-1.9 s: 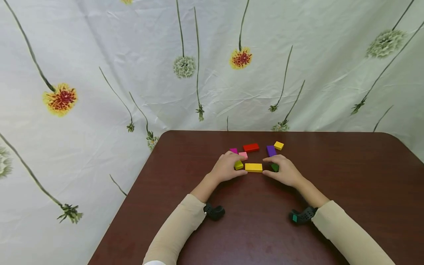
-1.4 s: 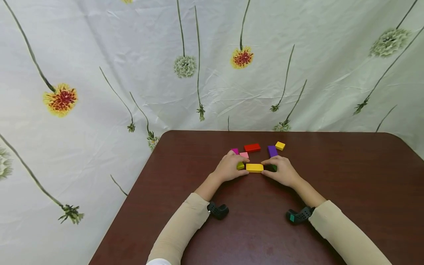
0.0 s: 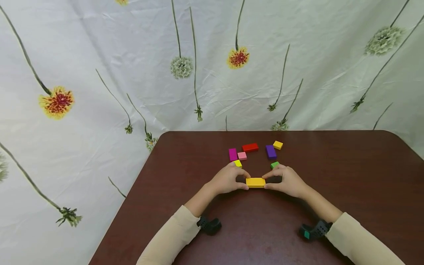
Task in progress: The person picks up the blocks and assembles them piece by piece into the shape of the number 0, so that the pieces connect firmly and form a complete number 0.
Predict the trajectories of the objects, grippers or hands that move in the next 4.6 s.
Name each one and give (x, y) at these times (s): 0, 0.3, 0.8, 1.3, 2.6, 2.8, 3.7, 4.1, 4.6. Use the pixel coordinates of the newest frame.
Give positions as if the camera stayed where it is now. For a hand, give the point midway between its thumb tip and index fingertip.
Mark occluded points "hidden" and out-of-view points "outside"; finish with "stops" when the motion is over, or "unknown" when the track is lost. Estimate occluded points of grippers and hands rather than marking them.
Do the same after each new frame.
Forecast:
small green block: (276, 165) (276, 165) (276, 165) (276, 167) (271, 173) (271, 175) (269, 180) stops
right hand: (255, 183) (255, 187) (255, 188) (267, 167) (264, 173) (264, 176) (262, 182) (260, 180) (254, 184)

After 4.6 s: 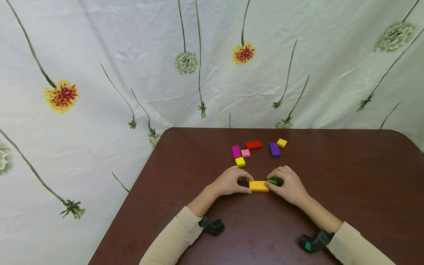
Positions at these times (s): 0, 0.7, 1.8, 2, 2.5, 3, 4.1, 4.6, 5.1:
small lemon-yellow block: (240, 161) (241, 162) (241, 162) (241, 167) (241, 175) (242, 179) (243, 179) stops
left hand: (244, 187) (228, 164) (230, 163) (231, 168) (231, 177) (232, 182) (240, 179) (242, 182) (242, 182)
right hand: (257, 182) (258, 182) (258, 182) (258, 182) (257, 182) (258, 182) (258, 182) (258, 182) (264, 168)

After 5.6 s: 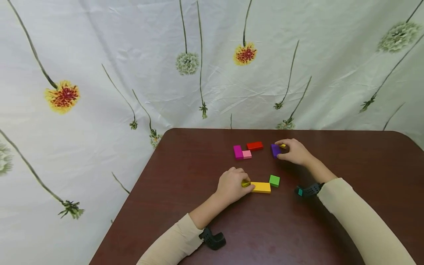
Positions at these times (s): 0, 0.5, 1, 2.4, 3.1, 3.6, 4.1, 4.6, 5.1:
long purple block: (276, 150) (275, 151) (275, 151) (273, 166) stops
left hand: (243, 184) (243, 185) (243, 185) (243, 184) (242, 184) (243, 184) (243, 184) (232, 158) (230, 151)
right hand: (268, 150) (267, 150) (266, 152) (264, 168) (265, 167) (263, 171) (262, 175) stops

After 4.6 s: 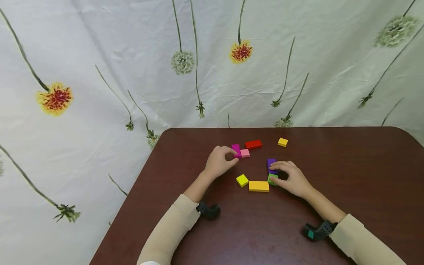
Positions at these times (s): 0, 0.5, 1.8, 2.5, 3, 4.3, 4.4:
long magenta block: (237, 150) (236, 151) (240, 164) (239, 167) stops
left hand: (230, 158) (228, 150) (231, 164) (230, 167) (231, 165) (234, 172) (234, 172)

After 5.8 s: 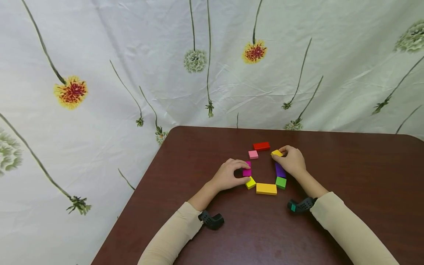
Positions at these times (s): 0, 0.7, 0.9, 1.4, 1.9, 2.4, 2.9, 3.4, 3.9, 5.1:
left hand: (241, 173) (242, 174) (242, 173) (242, 173) (242, 173) (245, 153) (246, 153) (244, 155) (243, 156) (241, 158)

